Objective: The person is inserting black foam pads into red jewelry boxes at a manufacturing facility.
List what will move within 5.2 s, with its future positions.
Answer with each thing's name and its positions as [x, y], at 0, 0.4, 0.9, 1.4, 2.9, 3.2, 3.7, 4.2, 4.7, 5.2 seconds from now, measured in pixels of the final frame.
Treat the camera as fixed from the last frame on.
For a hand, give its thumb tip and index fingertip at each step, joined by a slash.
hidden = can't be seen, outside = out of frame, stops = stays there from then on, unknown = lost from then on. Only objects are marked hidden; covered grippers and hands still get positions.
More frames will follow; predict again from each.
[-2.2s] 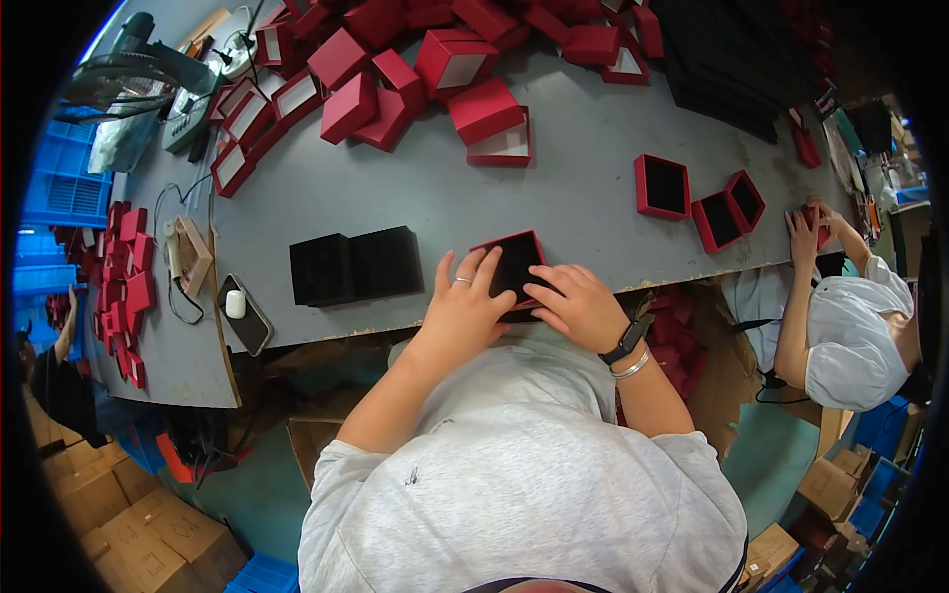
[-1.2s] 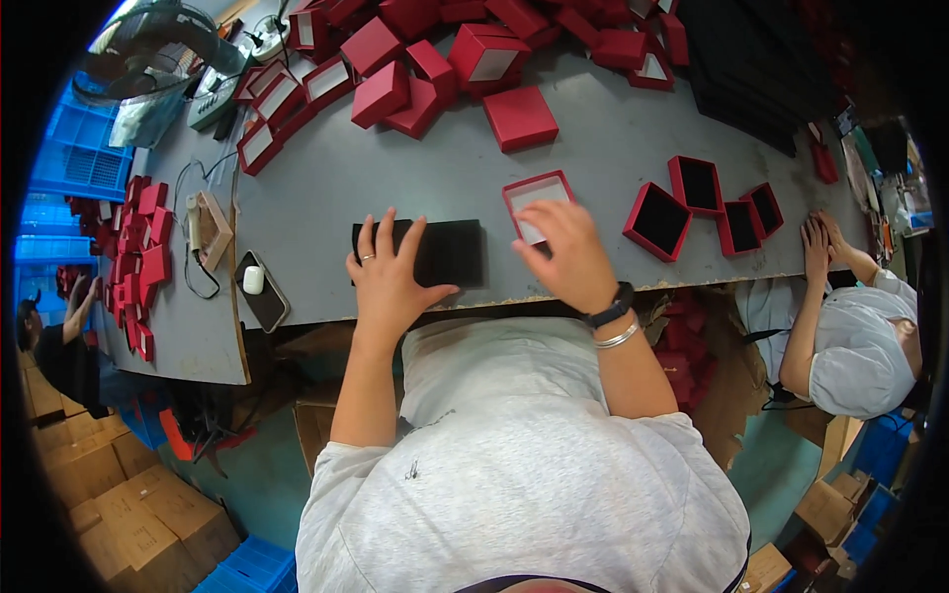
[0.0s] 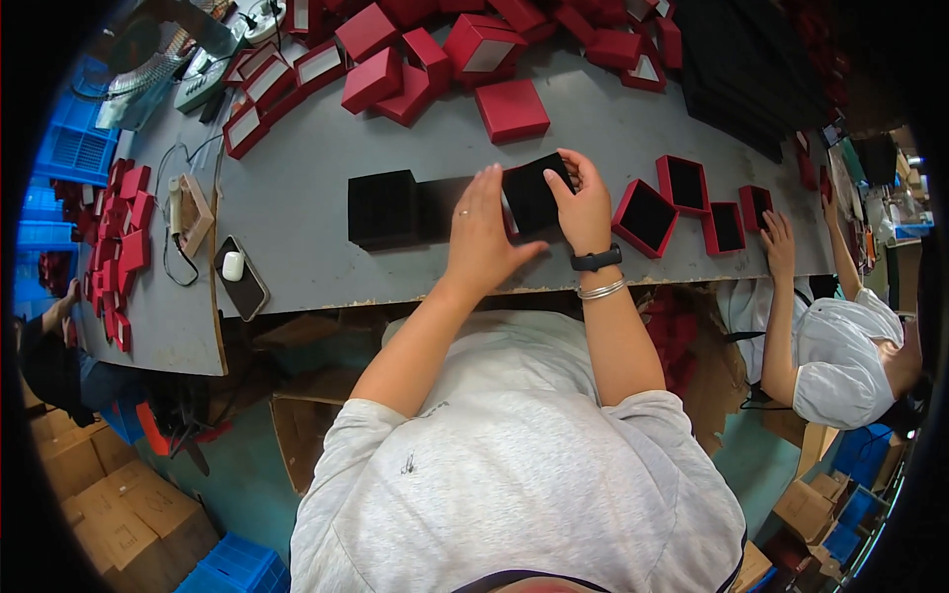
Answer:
red jewelry box: [534, 208] [531, 207] [534, 205] [539, 201] [643, 182] stops
red jewelry box: [512, 110] [512, 110] [512, 110] [512, 110] [513, 98] [521, 153] [528, 170] [528, 170] [523, 209] [524, 206]
black foam pad: [537, 193] [531, 199] [533, 198] [539, 200] [645, 180] stops
black foam pad: [442, 208] [442, 208] [442, 208] [442, 208] [442, 208] [442, 208] [457, 222] [528, 167] [523, 203] [524, 203]
black foam pad: [384, 211] [384, 211] [384, 211] [384, 211] [395, 199] [395, 199] [402, 199] [392, 205] stops
left hand: [537, 241]/[498, 166] [535, 239]/[489, 167] [534, 235]/[507, 173] [535, 235]/[505, 182] [414, 208]/[392, 170] [411, 207]/[388, 172] [413, 208]/[394, 171] [497, 243]/[461, 177] [521, 248]/[480, 174] [519, 247]/[482, 177]
right hand: [545, 171]/[559, 151] [545, 181]/[559, 160] [551, 212]/[555, 184] [557, 235]/[567, 215] [498, 128]/[527, 100] [538, 182]/[563, 158] [454, 231]/[457, 194] [541, 163]/[551, 142] [540, 204]/[555, 187] [545, 242]/[552, 218]

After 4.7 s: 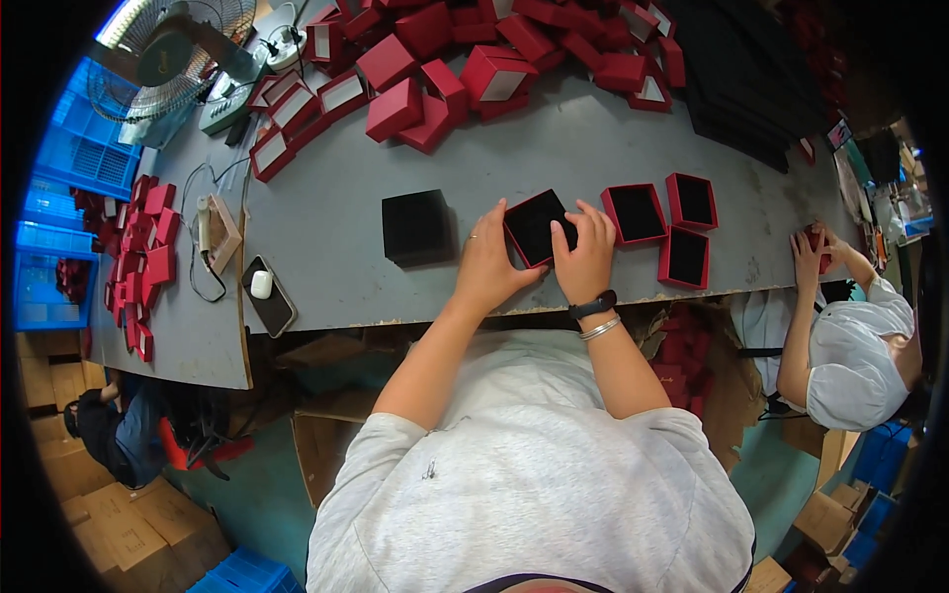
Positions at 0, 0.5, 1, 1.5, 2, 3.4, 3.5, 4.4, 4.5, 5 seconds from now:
red jewelry box: [540, 231] [540, 228] [540, 229] [545, 228] [544, 227] [624, 214] stops
red jewelry box: [445, 87] [445, 87] [445, 87] [445, 87] [445, 87] [445, 82] [448, 88] [526, 232] [530, 228] [535, 234]
red jewelry box: [394, 110] [394, 110] [394, 110] [394, 110] [394, 110] [392, 101] [389, 102] [376, 181] stops
red jewelry box: [429, 125] [429, 125] [429, 125] [429, 125] [429, 125] [423, 123] [419, 128] [378, 126] stops
black foam pad: [540, 225] [540, 226] [536, 227] [542, 225] [542, 222] [624, 212] stops
black foam pad: hidden hidden hidden hidden [410, 223] [435, 218] [433, 217] [550, 202] [552, 211] [534, 229]
black foam pad: [418, 228] [418, 228] [418, 228] [418, 228] [418, 228] [441, 236] [440, 236] [427, 233] stops
left hand: [539, 269]/[499, 199] [538, 268]/[501, 202] [536, 270]/[504, 202] [529, 270]/[505, 204] [531, 267]/[506, 204] [449, 232]/[417, 198] [450, 233]/[417, 199] [545, 266]/[469, 194] [552, 267]/[489, 191] [546, 262]/[505, 195]
right hand: [556, 227]/[570, 210] [562, 262]/[567, 239] [540, 245]/[550, 206] [530, 287]/[527, 254] [524, 288]/[517, 232] [442, 113]/[454, 78] [453, 109]/[463, 78] [550, 199]/[567, 165] [557, 196]/[569, 165] [546, 220]/[559, 188]

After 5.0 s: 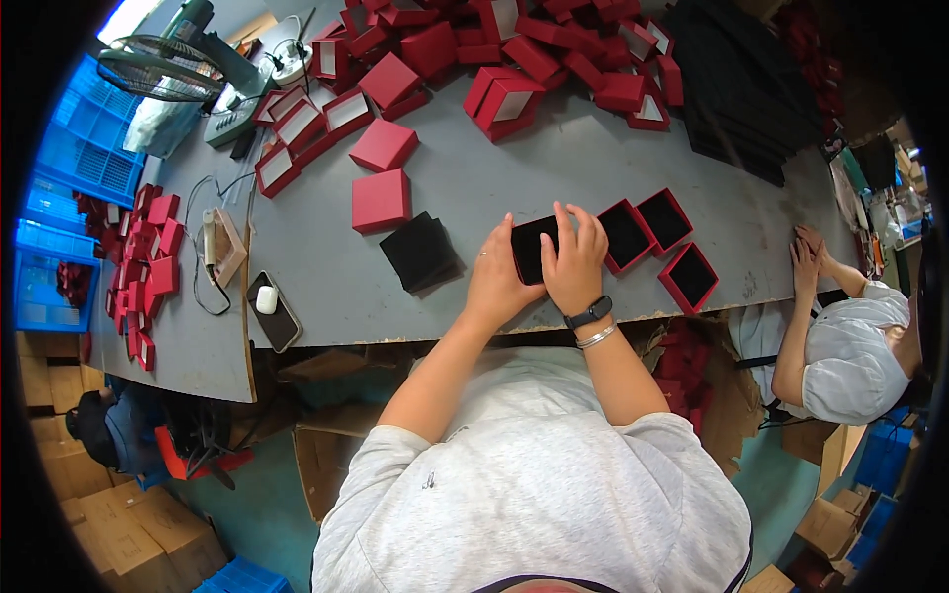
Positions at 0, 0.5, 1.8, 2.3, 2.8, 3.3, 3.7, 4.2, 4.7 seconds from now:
red jewelry box: [623, 236] [623, 236] [720, 213] [764, 226] [764, 226] [764, 226] [764, 226] [764, 226] hidden
red jewelry box: [537, 254] [544, 253] [681, 230] [740, 235] stops
red jewelry box: [512, 102] [512, 102] [512, 102] [512, 102] [486, 97] [535, 324] [540, 343] [532, 321] [536, 312]
red jewelry box: [483, 87] [483, 87] [483, 87] [483, 87] [481, 70] [556, 249] [615, 232] stops
black foam pad: [623, 234] [623, 234] [720, 213] [767, 226] [767, 226] [767, 226] [767, 226] [767, 226] hidden
black foam pad: [535, 249] [541, 250] [684, 228] [743, 234] stops
black foam pad: hidden [414, 247] [431, 247] [427, 251] [423, 254] [483, 279] [535, 311] stops
left hand: [547, 281]/[507, 215] [538, 284]/[515, 223] [441, 275]/[419, 234] [447, 279]/[413, 237] [441, 282]/[405, 243] [502, 316]/[458, 268] [531, 352]/[533, 298] [530, 349]/[512, 272] [522, 347]/[524, 325]
right hand: [548, 240]/[560, 208] [535, 290]/[544, 254] [671, 245]/[687, 227] [536, 177]/[540, 147] [513, 83]/[509, 58] [585, 228]/[577, 215] [601, 288]/[618, 257] [537, 349]/[545, 301] [552, 352]/[550, 304]

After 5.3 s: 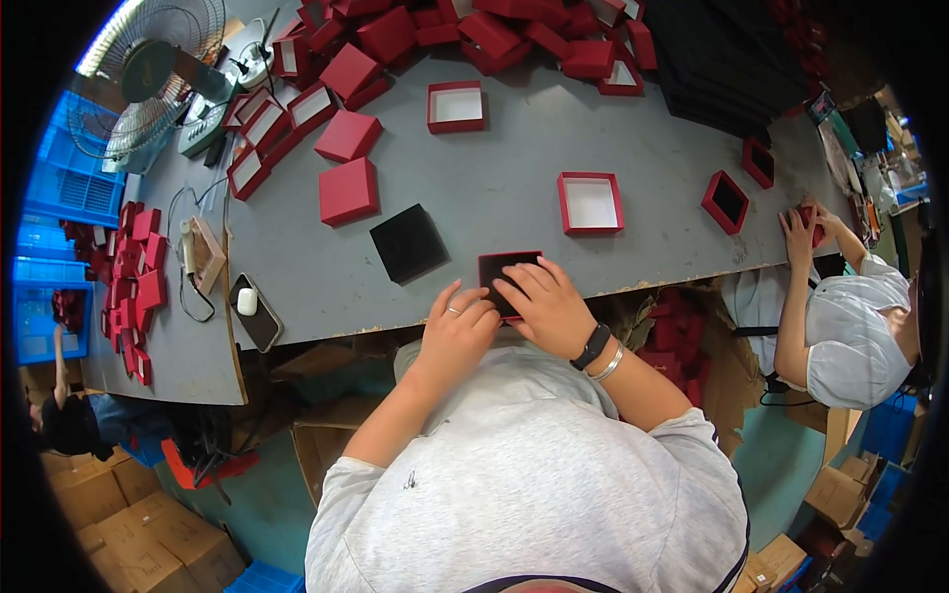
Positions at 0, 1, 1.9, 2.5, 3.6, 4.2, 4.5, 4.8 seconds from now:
red jewelry box: [510, 285] [711, 227] stops
red jewelry box: [590, 202] [605, 149] [480, 246] [472, 253] [481, 259] [482, 255] stops
black foam pad: [509, 282] [713, 226] stops
black foam pad: [405, 242] [411, 249] [502, 217] [478, 230] [473, 240] [498, 240] [488, 241] [486, 245]
black foam pad: [409, 245] [420, 249] [404, 234] [371, 263] stops
left hand: [493, 325]/[493, 321] [442, 276]/[384, 229] [427, 261]/[382, 221] [451, 284]/[443, 204] [468, 297]/[461, 213] [475, 292]/[447, 199] [474, 290]/[465, 213] [471, 290]/[478, 239]
right hand: [518, 321]/[502, 287] [606, 189]/[613, 153] [529, 232]/[521, 207] [492, 267]/[488, 241] [493, 256]/[499, 222] [517, 239]/[519, 211] [505, 244]/[507, 214] [507, 248]/[507, 221]

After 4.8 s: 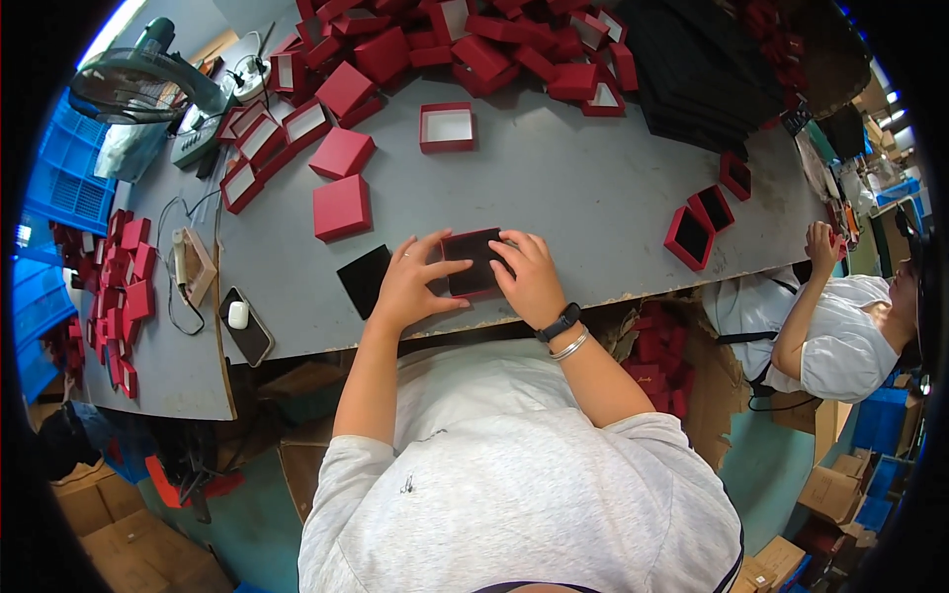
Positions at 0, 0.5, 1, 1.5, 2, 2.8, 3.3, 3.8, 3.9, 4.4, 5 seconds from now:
red jewelry box: [473, 265] [475, 262] [477, 263] [478, 257] [660, 202] stops
red jewelry box: [446, 127] [446, 127] [446, 127] [446, 127] [446, 127] [446, 127] [453, 282] [469, 280] [473, 279] [486, 276] [497, 268]
black foam pad: [474, 262] [475, 260] [477, 262] [476, 258] [660, 202] stops
black foam pad: [365, 279] [365, 279] [365, 279] [365, 279] [378, 275] [465, 279] [490, 261] [501, 262] stops
left hand: [461, 306]/[468, 255] [460, 302]/[448, 229] [462, 300]/[449, 229] [464, 297]/[450, 227] [394, 311]/[363, 256] [469, 309]/[448, 251] [481, 305]/[435, 246] [488, 308]/[461, 237] [487, 307]/[465, 239] [489, 307]/[475, 249] [503, 301]/[463, 234]
right hand: [496, 264]/[496, 238] [494, 297]/[494, 264] [480, 308]/[475, 289] [495, 288]/[490, 237] [574, 246]/[585, 207] [478, 314]/[480, 271] [502, 277]/[510, 246] [514, 277]/[525, 256] [514, 279]/[524, 260] [515, 273]/[521, 266] [523, 286]/[525, 270]

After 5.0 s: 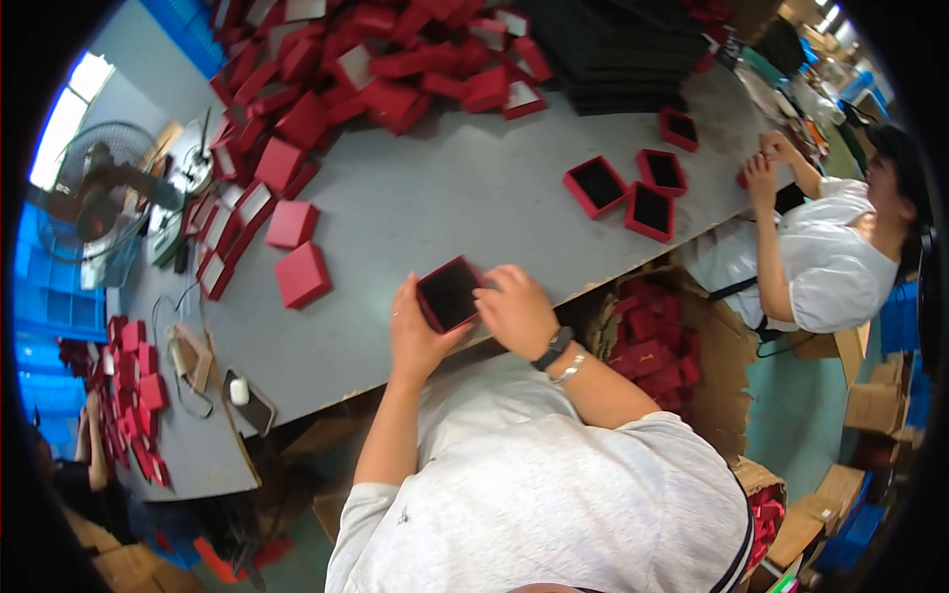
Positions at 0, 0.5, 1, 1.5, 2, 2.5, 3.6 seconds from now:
red jewelry box: [452, 295] [450, 296] [485, 281] [549, 203] stops
black foam pad: [451, 294] [450, 294] [483, 280] [549, 201] stops
left hand: [467, 324]/[411, 273] [467, 327]/[412, 275] [464, 329]/[432, 281] [241, 311]/[219, 318] [215, 224]/[211, 226] [218, 177]/[217, 177] [244, 314]/[237, 305]
right hand: [479, 305]/[477, 290] [477, 312]/[480, 296] [496, 313]/[483, 266] [525, 151]/[534, 124] [428, 55]/[439, 42] [439, 23]/[439, 24] [617, 12]/outside

